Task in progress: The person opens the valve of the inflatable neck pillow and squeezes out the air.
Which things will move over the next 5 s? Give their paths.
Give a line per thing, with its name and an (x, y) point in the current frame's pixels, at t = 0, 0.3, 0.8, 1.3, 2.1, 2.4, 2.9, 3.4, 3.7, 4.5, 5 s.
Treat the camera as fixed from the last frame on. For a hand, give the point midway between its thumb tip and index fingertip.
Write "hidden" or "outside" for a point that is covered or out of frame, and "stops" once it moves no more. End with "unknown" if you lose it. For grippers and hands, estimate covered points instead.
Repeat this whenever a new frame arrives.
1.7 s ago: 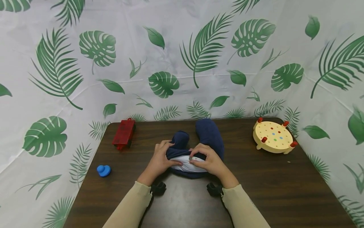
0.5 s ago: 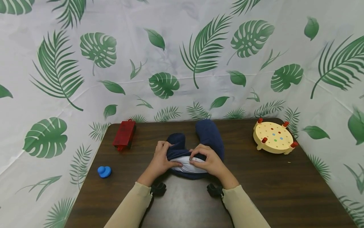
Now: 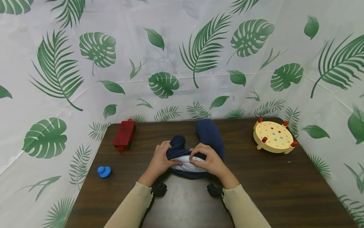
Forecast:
left hand: (179, 158) (179, 152) stops

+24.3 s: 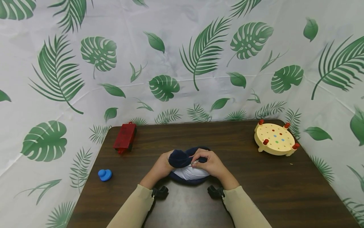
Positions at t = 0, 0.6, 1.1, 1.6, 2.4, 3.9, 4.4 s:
left hand: (185, 158) (185, 159) (186, 158) (185, 160) (184, 163) (185, 162) (191, 164)

